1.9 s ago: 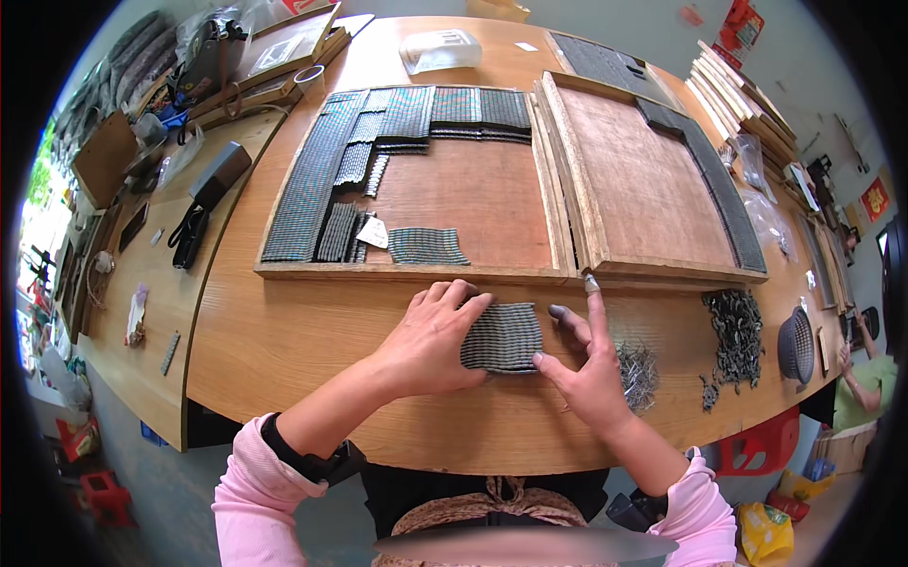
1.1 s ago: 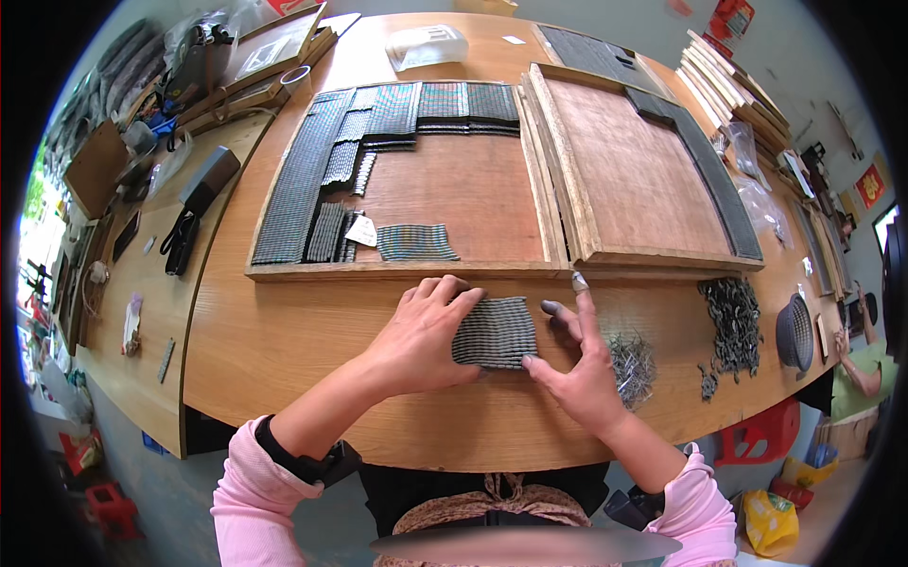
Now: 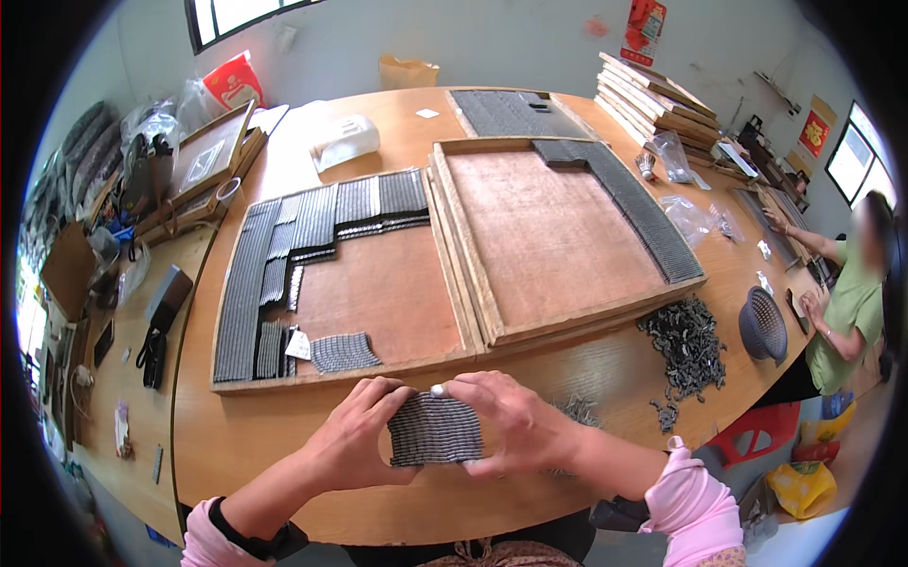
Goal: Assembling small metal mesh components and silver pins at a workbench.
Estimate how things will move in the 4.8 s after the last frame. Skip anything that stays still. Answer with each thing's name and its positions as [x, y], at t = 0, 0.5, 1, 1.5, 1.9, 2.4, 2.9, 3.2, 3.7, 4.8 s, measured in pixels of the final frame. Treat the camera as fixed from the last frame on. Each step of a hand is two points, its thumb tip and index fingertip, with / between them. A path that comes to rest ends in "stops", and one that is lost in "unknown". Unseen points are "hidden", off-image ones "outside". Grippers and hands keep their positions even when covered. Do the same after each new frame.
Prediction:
stack of dark metal mesh strips: [434, 430] [582, 254] [571, 196] [563, 180] stops
left hand: [413, 465]/[413, 387] [559, 285]/[561, 231] [562, 220]/[553, 179] [554, 202]/[543, 166] [555, 204]/[521, 168] [560, 200]/[523, 164] [558, 199]/[528, 171] stops
right hand: [469, 457]/[447, 383] [602, 281]/[593, 214] [591, 220]/[582, 181] [576, 199]/[573, 164] [593, 189]/[581, 177] [592, 182]/[581, 179] [593, 187]/[590, 190] stops

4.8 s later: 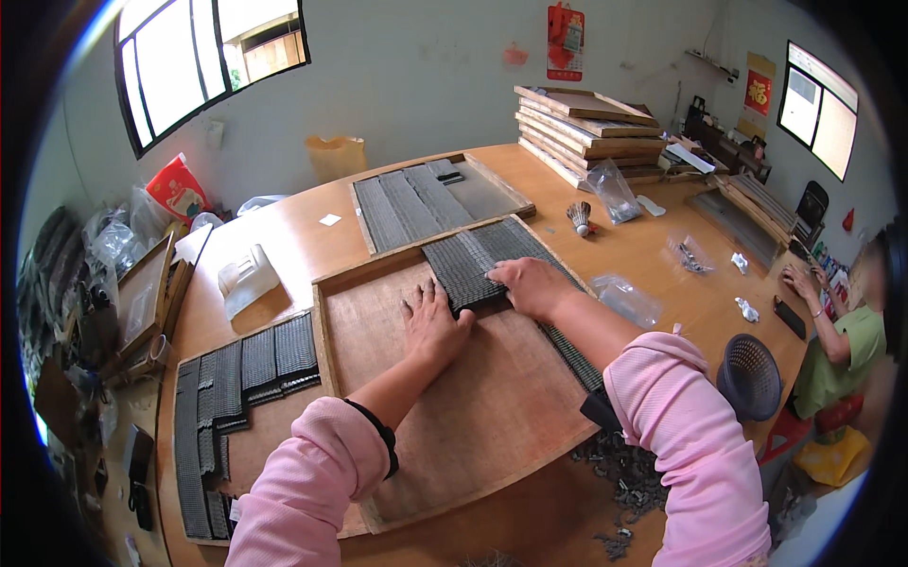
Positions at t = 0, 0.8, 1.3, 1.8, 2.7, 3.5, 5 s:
stack of dark metal mesh strips: [472, 286] [472, 288] [468, 286] [471, 289] [470, 288] [474, 286] [465, 311]
right hand: [505, 280]/[500, 285] [504, 286]/[494, 284] [497, 282]/[490, 284] [500, 281]/[495, 286] [496, 280]/[499, 289] [506, 286]/[508, 290] [707, 463]/[711, 450]

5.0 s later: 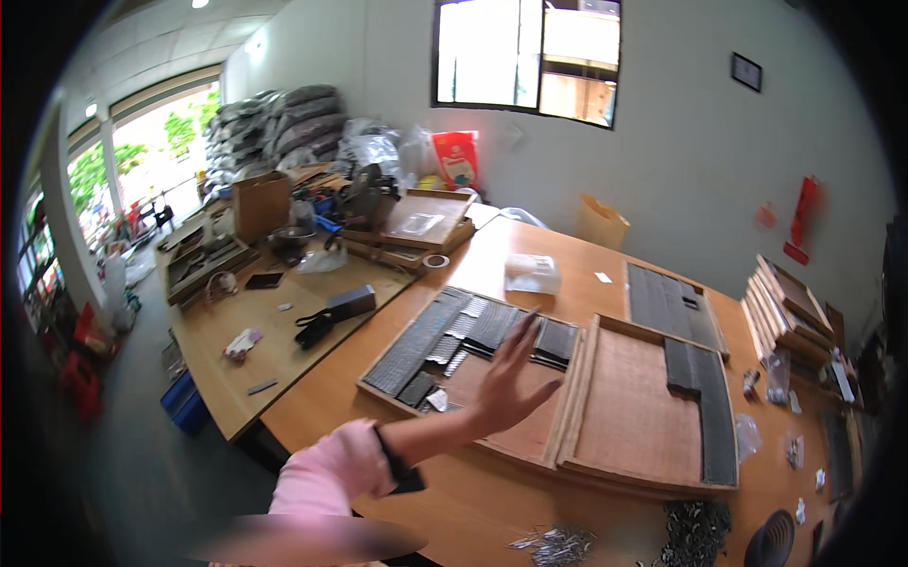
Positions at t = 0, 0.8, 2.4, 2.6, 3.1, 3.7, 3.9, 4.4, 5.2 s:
left hand: [555, 387]/[538, 326] [273, 523]/[236, 502] [252, 411]/[246, 412] [255, 417]/[251, 413] [262, 424]/[258, 419] [253, 339]/[254, 332] [275, 330]/[277, 323] [271, 334]/[274, 324] unknown
right hand: outside outside [464, 554]/[478, 522] [459, 553]/[475, 524] [447, 546]/[465, 515] [418, 544]/[449, 519] [335, 495]/[360, 487] [347, 275]/[358, 269] [384, 193]/[401, 180]

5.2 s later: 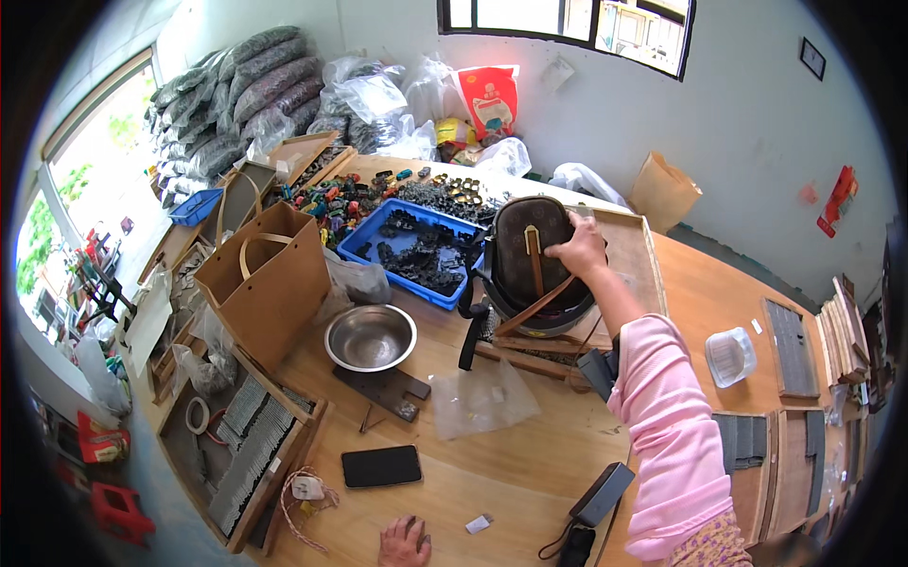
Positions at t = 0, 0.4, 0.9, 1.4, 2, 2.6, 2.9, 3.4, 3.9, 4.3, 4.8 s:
small brown leather handbag: [533, 247] [579, 216] [598, 207] [591, 252] [614, 276] stops
clear plastic water bottle with teal label: hidden [533, 266] [533, 266] [533, 266] [533, 266] [529, 250] [578, 214] [690, 533] hidden hidden hidden
white bottle cap: hidden hidden [524, 218] [524, 218] [524, 218] [528, 215] [627, 174] [723, 515] hidden hidden hidden
right hand: [546, 250]/[564, 217] [600, 218]/[609, 208] [618, 207]/[631, 207] [604, 258]/[648, 229] [530, 257]/[539, 218] [521, 257]/[550, 224] [572, 207]/[601, 188] [666, 554]/[700, 503] unknown

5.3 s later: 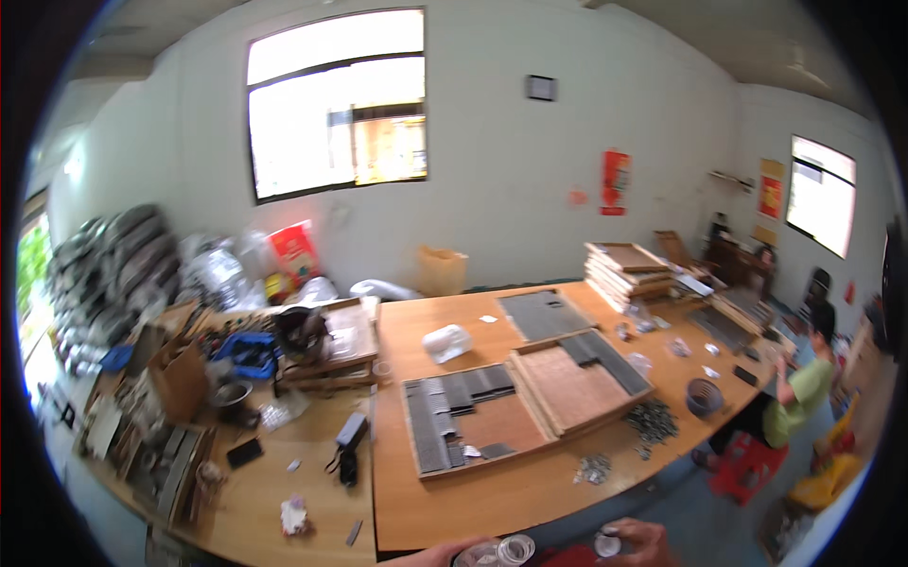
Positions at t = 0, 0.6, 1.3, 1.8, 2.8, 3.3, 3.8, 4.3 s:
clear plastic water bottle with teal label: [490, 556] [415, 553] [284, 558] [220, 556] [216, 516] [227, 513] [233, 503] [235, 494]
left hand: outside/[499, 543] outside/[438, 523] [317, 556]/[306, 545] [276, 548]/[251, 550] [279, 515]/[252, 512] [284, 507]/[267, 507] [293, 494]/[277, 495] unknown
right hand: [596, 562]/[600, 537] outside outside outside outside outside stops

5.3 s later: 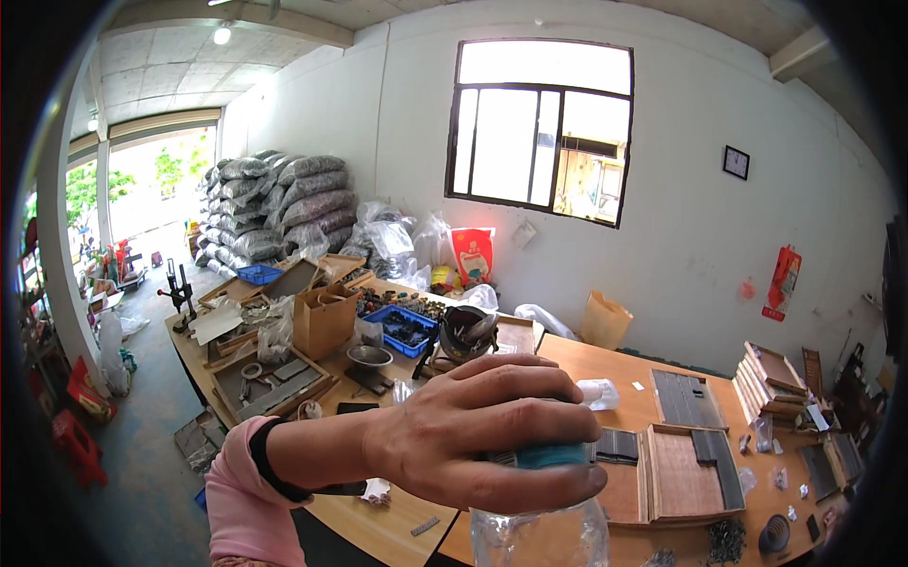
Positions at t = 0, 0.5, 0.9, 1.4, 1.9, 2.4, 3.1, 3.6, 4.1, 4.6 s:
clear plastic water bottle with teal label: [539, 478] [542, 464] [518, 479] [489, 539] hidden hidden hidden [478, 562] [414, 421] [450, 330]
white bottle cap: hidden hidden hidden hidden [520, 552] hidden hidden hidden [425, 389] [446, 307]
left hand: [548, 483]/[594, 476] [555, 473]/[592, 462] [507, 509]/[547, 471] outside/[505, 518] outside/[475, 556] outside/[473, 559] outside/[481, 556] outside/[478, 553] [422, 435]/[415, 410] [458, 337]/[444, 320]

